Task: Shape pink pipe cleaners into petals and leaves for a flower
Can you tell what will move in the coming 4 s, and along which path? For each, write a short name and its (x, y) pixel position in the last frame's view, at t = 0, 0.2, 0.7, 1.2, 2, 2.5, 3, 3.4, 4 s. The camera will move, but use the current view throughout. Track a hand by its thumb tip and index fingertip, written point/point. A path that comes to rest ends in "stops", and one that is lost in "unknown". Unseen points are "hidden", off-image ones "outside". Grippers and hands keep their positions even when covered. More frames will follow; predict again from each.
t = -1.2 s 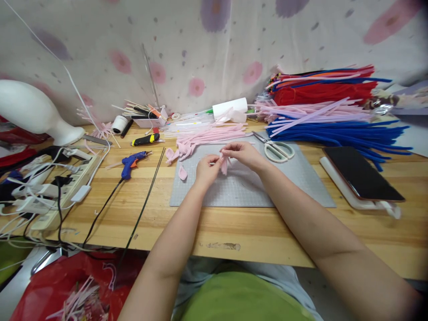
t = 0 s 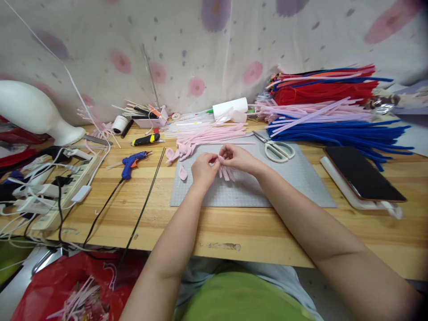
pink pipe cleaner petal: (223, 167) (224, 167) (223, 162) (226, 162) (227, 157) (227, 158) (224, 154) stops
left hand: (219, 160)/(221, 159) (218, 159)/(220, 158) (221, 156)/(221, 155) (228, 156)/(230, 160) (232, 161)/(233, 165) (232, 162)/(235, 164) (229, 159)/(231, 164) (231, 161)/(234, 164) (228, 157)/(231, 161)
right hand: (219, 162)/(221, 157) (218, 161)/(221, 156) (219, 155)/(224, 151) (221, 152)/(222, 152) (221, 150)/(224, 154) (221, 150)/(222, 153) (221, 157)/(224, 161) (223, 157)/(227, 160) (225, 156)/(226, 159)

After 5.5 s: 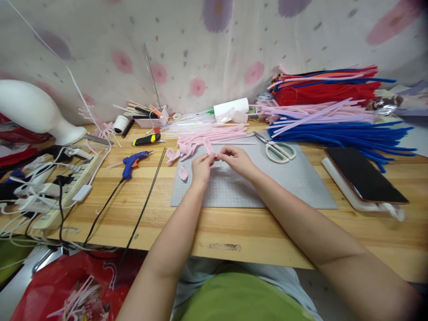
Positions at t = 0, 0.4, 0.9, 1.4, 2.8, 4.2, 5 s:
pink pipe cleaner petal: (210, 150) (219, 152) (215, 148) (213, 151) (222, 158) (225, 151) (222, 152)
left hand: (216, 152)/(217, 156) (223, 155)/(221, 162) (221, 153)/(224, 154) (220, 153)/(222, 156) (230, 164)/(229, 165) (224, 154)/(221, 154) (226, 156)/(225, 156)

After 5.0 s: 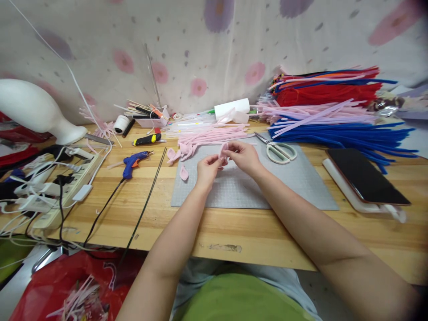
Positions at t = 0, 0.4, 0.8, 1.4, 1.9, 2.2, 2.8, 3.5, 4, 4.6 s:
pink pipe cleaner petal: (223, 152) (223, 152) (218, 150) (215, 148) (214, 148) (217, 147) (216, 149) (225, 153) (227, 151) (227, 150)
left hand: (226, 157)/(225, 156) (230, 159)/(228, 160) (223, 155)/(222, 155) (220, 153)/(219, 155) (219, 154)/(220, 155) (221, 154)/(222, 155) (221, 156)/(221, 156) (227, 163)/(226, 161) (224, 158)/(220, 151) (225, 157)/(214, 153)
right hand: (223, 152)/(223, 152) (222, 154)/(222, 151) (223, 154)/(222, 157) (222, 155)/(222, 158) (221, 156)/(221, 159) (221, 154)/(220, 158) (221, 157)/(223, 161) (225, 159)/(220, 157) stops

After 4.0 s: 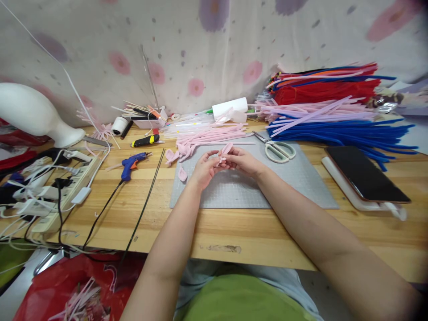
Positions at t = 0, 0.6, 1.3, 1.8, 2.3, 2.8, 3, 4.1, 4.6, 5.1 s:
pink pipe cleaner petal: (225, 152) (225, 150) (227, 153) (230, 156) (210, 147) (215, 148) (222, 150) (220, 153) (220, 159) (218, 159)
left hand: (222, 159)/(218, 152) (223, 157)/(212, 154) (226, 163)/(216, 150) (228, 165)/(221, 156) (213, 153)/(204, 147) (218, 156)/(217, 155) (219, 157)/(218, 157) (216, 155)/(216, 158) (219, 159)/(218, 161) (216, 159)/(216, 162)
right hand: (222, 157)/(219, 155) (220, 157)/(220, 157) (220, 158)/(222, 157) (226, 163)/(226, 162) (216, 157)/(218, 155) (218, 160)/(217, 162) (220, 154)/(220, 155) (220, 156)/(219, 156) (221, 156)/(222, 160) (223, 155)/(221, 157)

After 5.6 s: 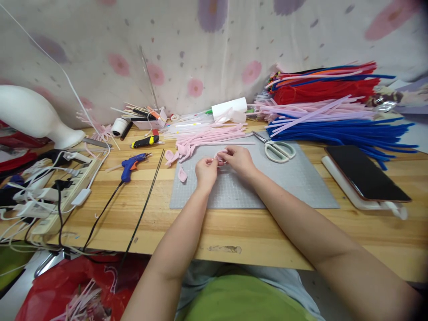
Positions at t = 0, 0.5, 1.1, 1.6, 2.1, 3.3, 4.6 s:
pink pipe cleaner petal: (220, 158) (220, 152) (217, 151) (215, 150) (225, 153) stops
right hand: (220, 153)/(220, 157) (220, 152)/(220, 149) (218, 153)/(219, 149) (217, 153)/(220, 146) (220, 156)/(223, 158) (220, 153)/(225, 157) (222, 151)/(226, 154)

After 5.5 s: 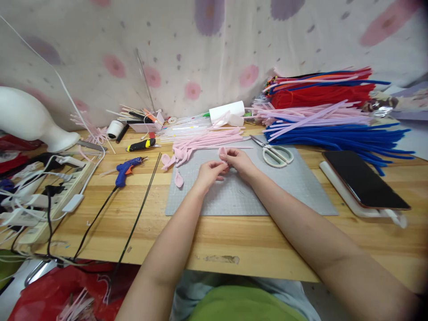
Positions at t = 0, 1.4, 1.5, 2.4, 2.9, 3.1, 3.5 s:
pink pipe cleaner petal: (223, 154) (211, 158) stops
left hand: (226, 163)/(226, 166) (214, 159)/(213, 159) (214, 159)/(212, 159) (214, 160)/(213, 157) (217, 161)/(216, 159) stops
right hand: (219, 156)/(223, 156) (216, 161)/(218, 162) stops

